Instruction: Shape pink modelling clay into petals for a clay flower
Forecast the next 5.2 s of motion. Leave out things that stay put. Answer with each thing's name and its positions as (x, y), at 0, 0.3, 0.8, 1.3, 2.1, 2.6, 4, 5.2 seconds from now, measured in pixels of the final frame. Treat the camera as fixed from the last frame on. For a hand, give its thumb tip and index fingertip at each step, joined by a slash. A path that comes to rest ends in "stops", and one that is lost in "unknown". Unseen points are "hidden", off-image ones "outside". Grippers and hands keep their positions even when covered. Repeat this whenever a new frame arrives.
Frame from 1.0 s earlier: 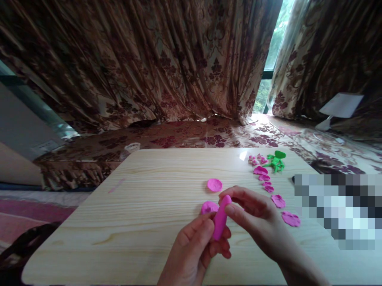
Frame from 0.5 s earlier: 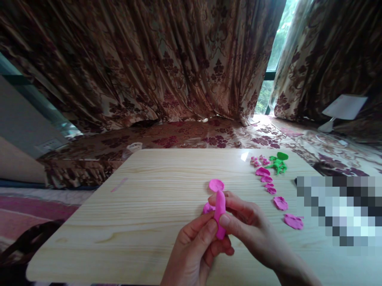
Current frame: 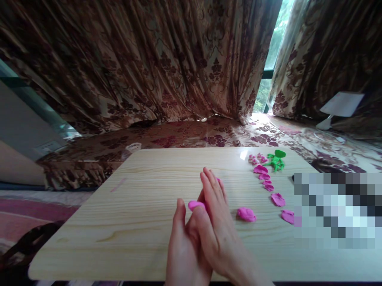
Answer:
pink clay stick: (198, 207) (198, 207) (212, 201) (209, 205) (208, 207) (198, 177) (188, 170) (188, 170)
dented pink clay disc: (207, 211) (207, 211) (207, 211) (207, 211) (208, 217) (197, 185) (187, 178) (189, 177)
left hand: (180, 197)/(203, 181) (177, 189)/(202, 178) (204, 212)/(207, 204) (206, 215)/(211, 205) (205, 213)/(207, 201) (193, 188)/(196, 175) (186, 177)/(188, 175) (183, 173)/(184, 169)
right hand: (189, 223)/(198, 184) (199, 217)/(189, 199) (216, 204)/(212, 206) (214, 204)/(211, 208) (218, 208)/(205, 195) (205, 185)/(201, 185) (194, 171)/(188, 168) (203, 168)/(198, 166)

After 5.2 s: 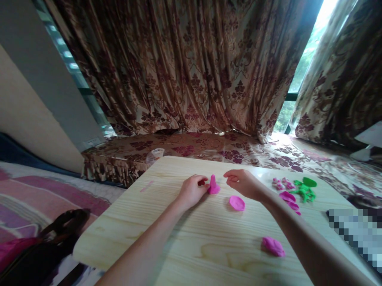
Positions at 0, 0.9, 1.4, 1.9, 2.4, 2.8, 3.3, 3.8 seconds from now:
pink clay stick: (213, 183) (214, 184) (214, 184) (214, 184) (214, 184) (214, 184) (220, 188) (219, 189)
dented pink clay disc: (214, 190) (214, 191) (214, 191) (214, 191) (214, 191) (214, 191) (220, 195) (219, 195)
smooth pink clay disc: (237, 203) (215, 170) (213, 174) (212, 178) (214, 173) (214, 172) (218, 176) (221, 177)
left hand: (209, 185)/(210, 181) (213, 168)/(211, 166) (211, 171)/(208, 170) (211, 173)/(210, 172) (213, 170)/(211, 168) (212, 168)/(212, 165) (223, 190)/(223, 183) (224, 190)/(225, 185)
right hand: (229, 184)/(224, 180) (223, 174)/(218, 168) (217, 171)/(215, 170) (218, 175)/(216, 174) (218, 171)/(216, 169) (218, 167)/(216, 163) (222, 172)/(219, 166) (221, 175)/(219, 168)

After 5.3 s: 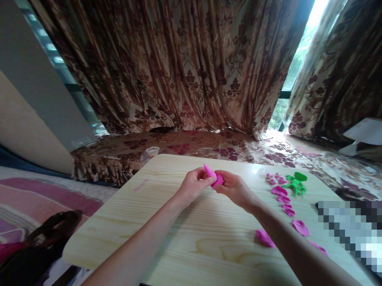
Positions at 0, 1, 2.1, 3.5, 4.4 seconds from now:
pink clay stick: (209, 172) (210, 181) stops
dented pink clay disc: (217, 181) (210, 190) stops
smooth pink clay disc: hidden (232, 185) (234, 215) hidden (228, 226)
left hand: (215, 178)/(215, 175) (203, 192)/(204, 184) (231, 201)/(238, 204) unknown
right hand: (213, 187)/(210, 176) (234, 186)/(231, 183) (238, 210)/(229, 202) (218, 231)/(218, 192) (218, 227)/(216, 195)

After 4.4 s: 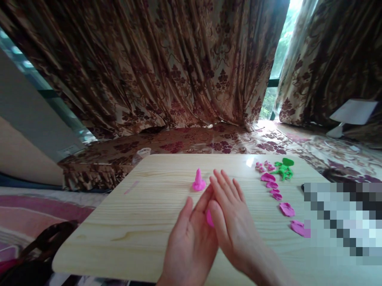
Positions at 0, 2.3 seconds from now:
right hand: (201, 220)/(197, 189) (188, 241)/(182, 209)

